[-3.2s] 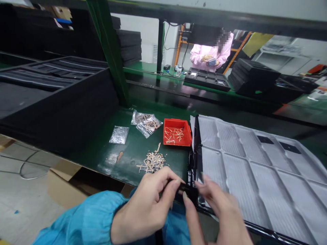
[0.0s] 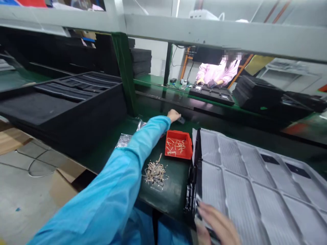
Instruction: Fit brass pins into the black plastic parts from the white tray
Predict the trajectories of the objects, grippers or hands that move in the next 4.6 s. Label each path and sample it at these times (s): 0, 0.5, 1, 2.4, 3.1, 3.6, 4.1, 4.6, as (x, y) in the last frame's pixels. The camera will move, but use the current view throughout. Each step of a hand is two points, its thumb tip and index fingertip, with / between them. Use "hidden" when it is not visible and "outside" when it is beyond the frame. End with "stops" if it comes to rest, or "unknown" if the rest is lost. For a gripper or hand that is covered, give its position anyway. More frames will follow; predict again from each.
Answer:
black plastic part: (269, 159) (269, 159) (269, 159) (269, 159) (269, 159) (269, 159) (278, 158) (254, 99)
small brass pin strip: hidden hidden (152, 152) (155, 172) (154, 169) hidden hidden hidden
left hand: (190, 112)/(187, 109) (160, 159)/(161, 157) (155, 151)/(154, 153) (157, 166)/(156, 169) (150, 166)/(153, 168) (225, 148)/(222, 146) (287, 158)/(278, 148) (256, 96)/(247, 95)

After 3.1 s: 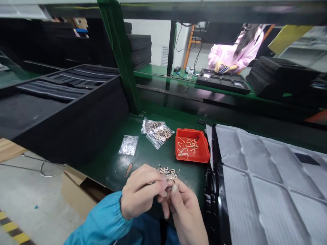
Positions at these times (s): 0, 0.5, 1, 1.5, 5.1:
black plastic part: (307, 159) (307, 159) (326, 162) (316, 86) (177, 197)
small brass pin strip: (169, 185) hidden hidden hidden (176, 182)
left hand: (163, 183)/(169, 188) (265, 157)/(257, 153) outside/(325, 149) outside/(301, 80) (171, 180)/(174, 189)
right hand: (172, 185)/(162, 192) (176, 191)/(171, 194) unknown

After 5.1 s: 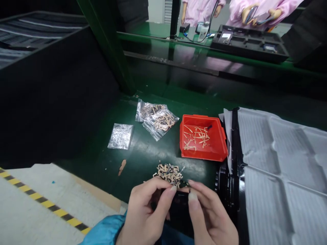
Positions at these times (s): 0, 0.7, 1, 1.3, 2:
black plastic part: (180, 208) (177, 227) outside outside outside
left hand: (173, 188)/(176, 198) (167, 211)/(172, 222) (167, 224)/(172, 236) (162, 228)/outside outside
right hand: (192, 192)/(190, 183) (183, 215)/(199, 201) (188, 232)/(198, 222) (182, 244)/(182, 240) outside/(200, 231)

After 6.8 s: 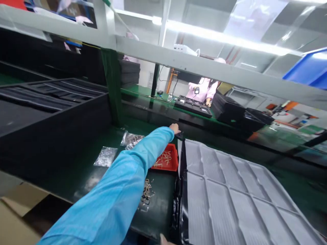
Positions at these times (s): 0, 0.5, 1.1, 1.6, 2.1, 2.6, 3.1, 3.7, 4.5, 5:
black tray with white foam liner: (240, 201) (240, 201) (240, 201) (240, 201) (240, 201) (240, 201) (240, 201) (240, 201) (238, 205) (255, 200)
small brass pin strip: hidden hidden (129, 184) (131, 201) (129, 204) (137, 202) (133, 183) hidden hidden hidden
left hand: (193, 127)/(190, 122) (132, 177)/(132, 173) (129, 181)/(128, 187) (133, 192)/(127, 203) (134, 195)/(126, 207) (138, 199)/(139, 197) (129, 178)/(132, 183) (159, 228)/(163, 201) (188, 218)/(187, 227) (191, 222)/(179, 225)

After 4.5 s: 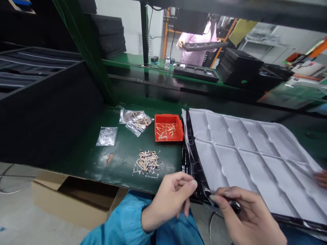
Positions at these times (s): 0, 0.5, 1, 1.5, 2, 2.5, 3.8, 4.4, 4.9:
black tray with white foam liner: (250, 163) (272, 156) (296, 148) outside hidden hidden hidden hidden hidden
black plastic part: hidden (203, 175) (203, 175) (207, 176) (204, 188) (187, 184) (175, 189) (165, 208) (171, 204)
left hand: (197, 181)/(196, 187) (199, 183)/(188, 185) (192, 179)/(191, 172) (199, 173)/(199, 170) (205, 186)/(205, 183) (194, 186)/(194, 183) (169, 177)/(172, 186) (155, 212)/(167, 217) (169, 213)/(174, 210)

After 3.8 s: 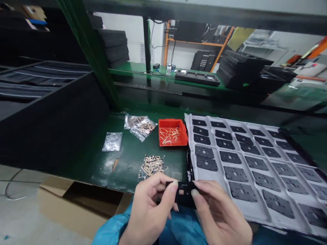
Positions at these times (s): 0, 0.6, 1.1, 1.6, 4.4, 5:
black plastic part: (183, 194) (176, 212) (182, 208) (195, 205) hidden hidden
small brass pin strip: hidden hidden hidden hidden (144, 174) (152, 180)
left hand: (176, 182)/(179, 191) (164, 219)/(177, 224) (178, 218)/(183, 216) (185, 209)/(189, 220) (138, 172)/(142, 176) (143, 169)/(150, 179)
right hand: (196, 190)/(196, 182) (192, 212)/(191, 213) unknown

